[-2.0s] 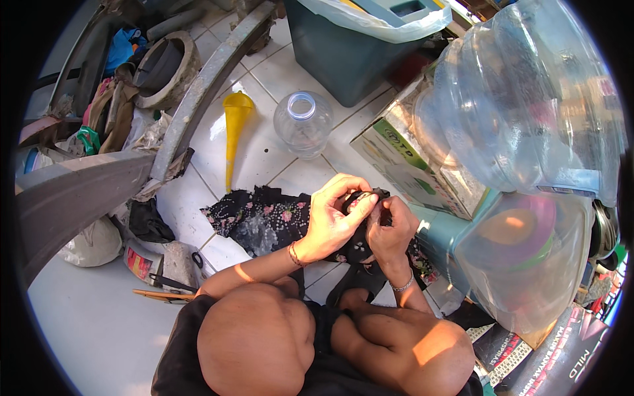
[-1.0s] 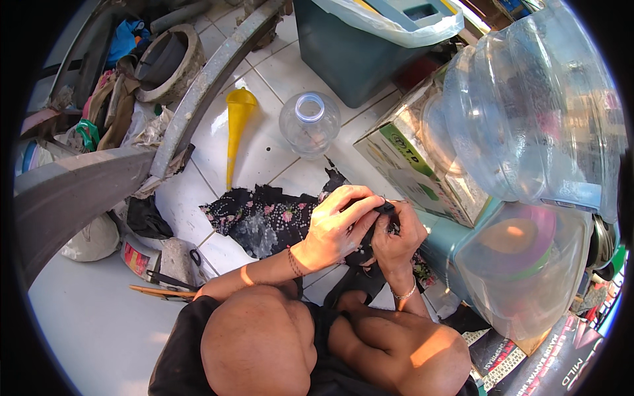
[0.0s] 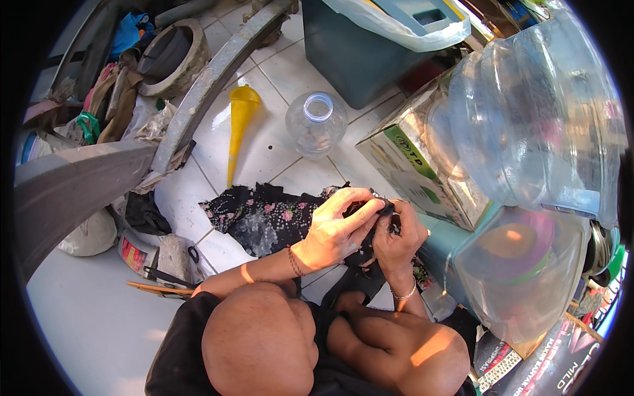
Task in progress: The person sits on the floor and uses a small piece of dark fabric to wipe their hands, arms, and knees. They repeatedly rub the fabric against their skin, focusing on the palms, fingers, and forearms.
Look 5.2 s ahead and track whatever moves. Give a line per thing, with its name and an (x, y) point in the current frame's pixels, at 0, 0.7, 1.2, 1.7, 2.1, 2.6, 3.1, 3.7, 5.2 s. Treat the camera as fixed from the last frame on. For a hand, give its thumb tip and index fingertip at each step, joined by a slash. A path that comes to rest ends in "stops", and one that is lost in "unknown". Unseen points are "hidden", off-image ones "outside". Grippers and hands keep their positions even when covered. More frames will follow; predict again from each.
small black floral fabric scrap: (374, 207) (375, 209) (364, 204) (361, 207) (358, 206) (368, 227) (349, 239) (369, 221) (373, 256)
left hand: (371, 213)/(381, 199) (358, 231)/(381, 212) (357, 204)/(368, 188) (365, 226)/(380, 207) (359, 223)/(377, 202) (365, 249)/(384, 239) (343, 259)/(366, 255) (389, 230)/(397, 219) (390, 267)/(400, 257)
right hand: (380, 206)/(387, 210) (378, 212)/(383, 207) (376, 205)/(386, 208) (384, 213)/(393, 212) (388, 212)/(390, 222) (377, 233)/(391, 244) (401, 235)/(468, 248) (386, 228)/(387, 267) (403, 210)/(452, 191)

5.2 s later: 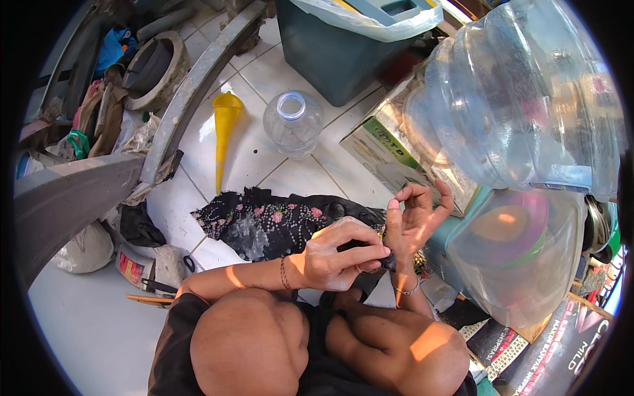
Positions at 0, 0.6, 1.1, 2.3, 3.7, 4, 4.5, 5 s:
small black floral fabric scrap: (362, 249) (366, 231) (367, 229) (372, 213) (348, 204) (362, 231) (391, 130) (390, 140)
left hand: (380, 260)/(389, 248) (378, 238)/(382, 222) (382, 239)/(386, 224) (384, 230)/(383, 215) (358, 208)/(355, 194) (378, 235)/(376, 225) (403, 140)/(404, 125) (393, 149)/(397, 137)
right hand: (390, 202)/(439, 179) (388, 211)/(442, 193) (387, 210)/(439, 196) (460, 204)/(424, 150) (359, 230)/(354, 214) (353, 232)/(352, 206) (370, 194)/(381, 154) (364, 186)/(373, 156)

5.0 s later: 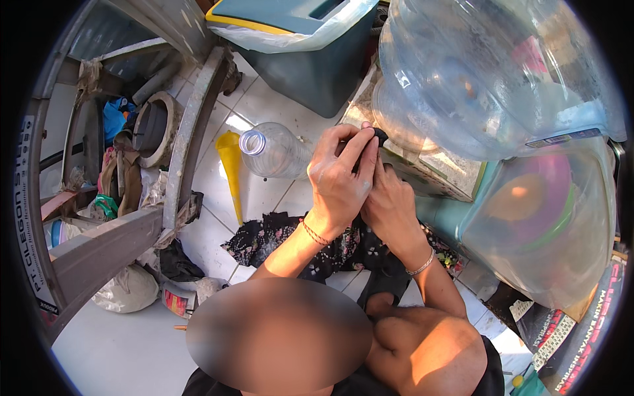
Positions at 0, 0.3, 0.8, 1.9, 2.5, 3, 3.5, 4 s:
small black floral fabric scrap: (367, 141) (357, 148) (367, 170) (362, 171) (356, 210) (351, 198) stops
left hand: (373, 148)/(371, 135) (368, 153)/(363, 141) (379, 177)/(380, 164) (369, 170)/(368, 159) (356, 212)/(355, 200) (349, 193)/(341, 188) (355, 207)/(348, 205) (345, 185)/(342, 185)
right hand: (363, 191)/(364, 159) (363, 194)/(363, 166) (370, 192)/(368, 164) (371, 194)/(364, 183) (364, 221)/(356, 203) (358, 221)/(345, 201) (357, 220)/(342, 192) (358, 227)/(353, 207)

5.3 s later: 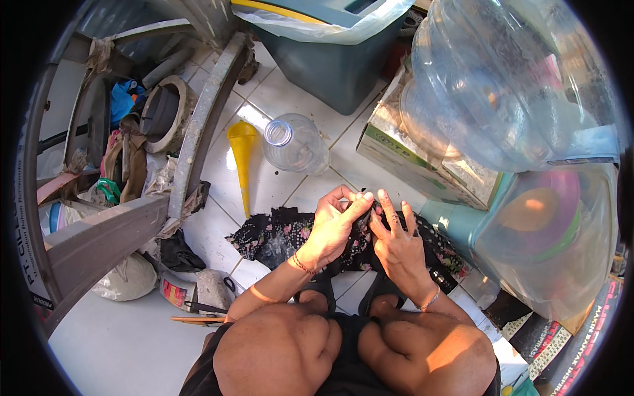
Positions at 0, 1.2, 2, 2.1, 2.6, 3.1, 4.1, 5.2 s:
small black floral fabric scrap: (364, 213) (367, 212) (366, 224) (365, 229) (355, 214) (366, 230) (377, 227) (359, 200)
left hand: (367, 195)/(361, 199) (367, 230)/(373, 221) (360, 245)/(373, 230) (361, 246)/(373, 230) (344, 247)/(362, 232) (363, 249)/(380, 227) (372, 225)/(376, 208) (351, 203)/(346, 192)
right hand: (376, 238)/(375, 224) (384, 253)/(377, 237) (389, 245)/(373, 232) (386, 248)/(370, 236) (396, 238)/(378, 225) (390, 258)/(377, 247) (377, 257)/(373, 246) (384, 237)/(380, 218)

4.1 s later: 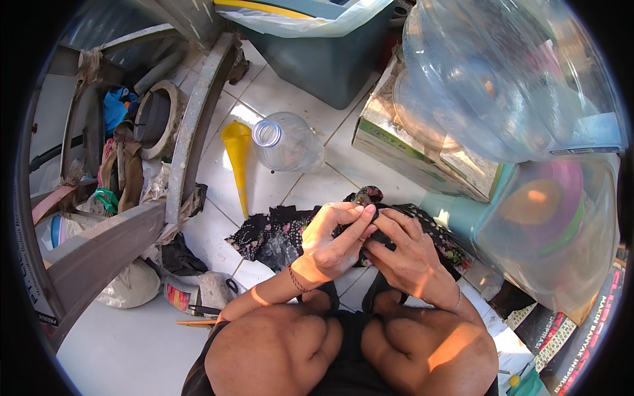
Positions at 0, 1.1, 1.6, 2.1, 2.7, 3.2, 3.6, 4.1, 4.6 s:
small black floral fabric scrap: (374, 224) (355, 197) (355, 202) (359, 204) (376, 210) (368, 245) (371, 266) (370, 268) (384, 264)
left hand: (370, 222)/(373, 205) (348, 200)/(342, 189) (334, 206)/(324, 198) (349, 209)/(353, 188) (373, 228)/(382, 212) (379, 260)/(378, 255) (384, 281)/(388, 268) (387, 283)/(395, 268) (387, 301)/(405, 292)
right hand: (376, 254)/(371, 244) (383, 233)/(378, 213) (378, 234)/(372, 220) (375, 240)/(371, 231) (378, 252)/(374, 245) (384, 280)/(355, 267) (395, 283)/(380, 273) (391, 288)/(384, 279) (393, 293)/(397, 295)

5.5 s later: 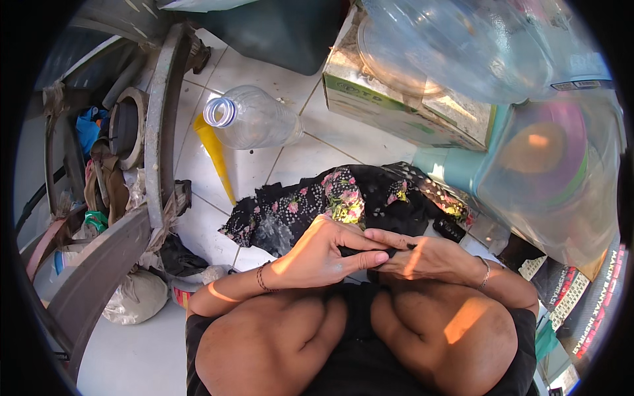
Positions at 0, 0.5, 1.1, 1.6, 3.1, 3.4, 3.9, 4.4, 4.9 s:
small black floral fabric scrap: (363, 247) (364, 245) (357, 248) (378, 239) (369, 225) (375, 228) (370, 246) (371, 244) (366, 229)
left hand: (382, 260)/(380, 250) (385, 260)/(389, 250) (367, 262)/(375, 252) (357, 268)/(371, 259) (359, 238)/(374, 213) (381, 231)/(378, 225) (375, 257)/(377, 236) (382, 243)/(390, 243) (347, 202)/(372, 213)
right hand: (394, 259)/(384, 251) (387, 257)/(377, 249) (391, 271)/(375, 265) (392, 276)/(384, 264) (378, 268)/(361, 250) (389, 257)/(354, 250) (398, 264)/(370, 261) (384, 264)/(348, 259) (376, 266)/(344, 282)

